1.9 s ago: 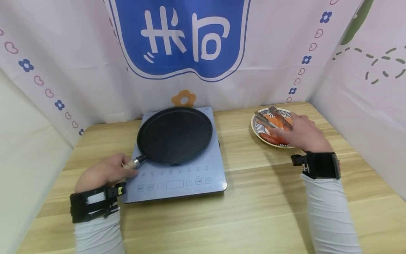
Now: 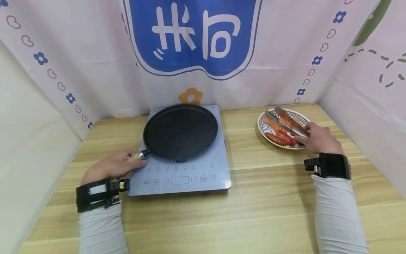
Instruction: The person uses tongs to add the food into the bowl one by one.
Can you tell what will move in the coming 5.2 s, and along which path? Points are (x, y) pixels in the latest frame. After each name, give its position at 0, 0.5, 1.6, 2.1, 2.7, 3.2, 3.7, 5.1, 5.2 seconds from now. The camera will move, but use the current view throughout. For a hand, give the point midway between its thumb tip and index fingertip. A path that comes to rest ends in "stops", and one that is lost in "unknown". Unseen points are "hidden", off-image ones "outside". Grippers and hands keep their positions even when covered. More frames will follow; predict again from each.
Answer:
right hand: (295, 134) (294, 130) (295, 136) (293, 142) (294, 142) (295, 140) (293, 137) (289, 135) (289, 134)

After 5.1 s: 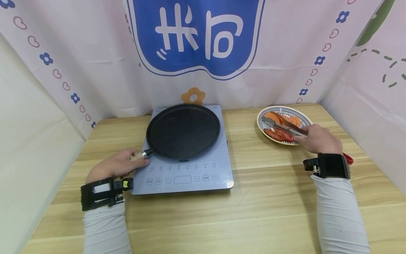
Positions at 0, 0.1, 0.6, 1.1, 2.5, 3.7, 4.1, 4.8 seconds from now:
metal tongs with red handles: (296, 132) (296, 132) (297, 131) (297, 131) (297, 127) (296, 124) stops
orange salmon slice: (272, 116) (272, 116) (273, 116) (273, 115) (274, 110) (273, 105) (272, 103) (270, 101)
right hand: (291, 135) (291, 134) (290, 134) (290, 132) (290, 129) (288, 126) (287, 125) (285, 123)

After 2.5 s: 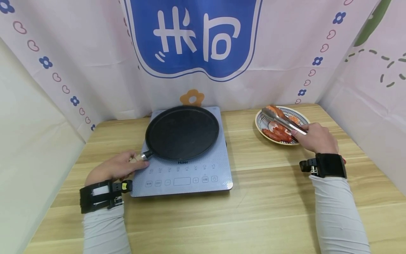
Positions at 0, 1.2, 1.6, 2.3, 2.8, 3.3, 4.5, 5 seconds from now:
metal tongs with red handles: (296, 128) (295, 124) (294, 124) (293, 123) (292, 121) (290, 122) (280, 121) (275, 121)
orange salmon slice: (273, 111) (271, 106) (270, 104) (268, 101) (266, 101) (263, 99) (253, 101) (246, 102)
right hand: (288, 130) (286, 127) (286, 126) (284, 124) (282, 122) (281, 122) (271, 125) (267, 124)

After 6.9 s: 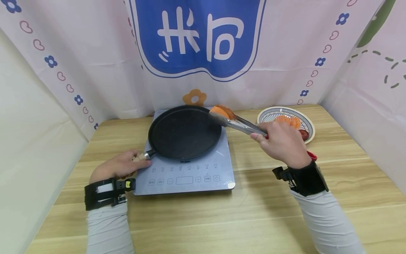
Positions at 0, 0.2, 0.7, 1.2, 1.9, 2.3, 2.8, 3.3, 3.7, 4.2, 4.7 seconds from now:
metal tongs with red handles: (252, 128) (248, 130) (241, 133) (237, 137) (236, 139) (236, 139) (237, 138) (248, 129) (255, 124) (266, 121) (276, 123)
orange salmon slice: (220, 112) (217, 114) (210, 119) (207, 125) (206, 127) (205, 128) (205, 132) stops
right hand: (249, 137) (246, 138) (237, 139) (233, 142) (231, 143) (233, 146) (234, 144) (243, 137) (250, 130) (260, 129) (270, 130)

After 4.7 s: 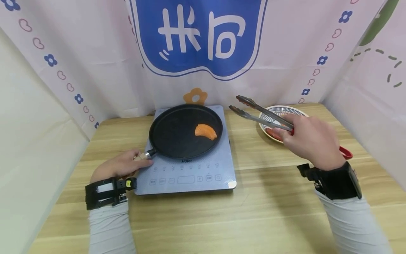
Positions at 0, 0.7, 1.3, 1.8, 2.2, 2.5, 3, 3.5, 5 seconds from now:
metal tongs with red handles: (278, 122) (302, 139) (313, 145) (313, 144) (310, 144) (305, 145) (301, 146) (297, 144) (294, 141)
small red sausage: (271, 132) (271, 132) (271, 132) (271, 132) (271, 132) (271, 132) (271, 131) (269, 127) (269, 123)
right hand: (272, 130) (299, 146) (309, 152) (310, 152) (307, 152) (306, 154) (299, 154) (293, 151) (291, 149)

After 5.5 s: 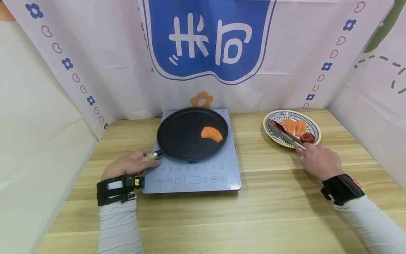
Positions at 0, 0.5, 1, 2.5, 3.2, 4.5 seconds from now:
metal tongs with red handles: (298, 144) (299, 143) (300, 143) (297, 144) (290, 146) (271, 143)
small red sausage: (273, 126) (274, 124) (273, 124) (269, 129) (262, 131) (243, 127)
right hand: (295, 151) (296, 150) (295, 147) (294, 154) (287, 156) (268, 151)

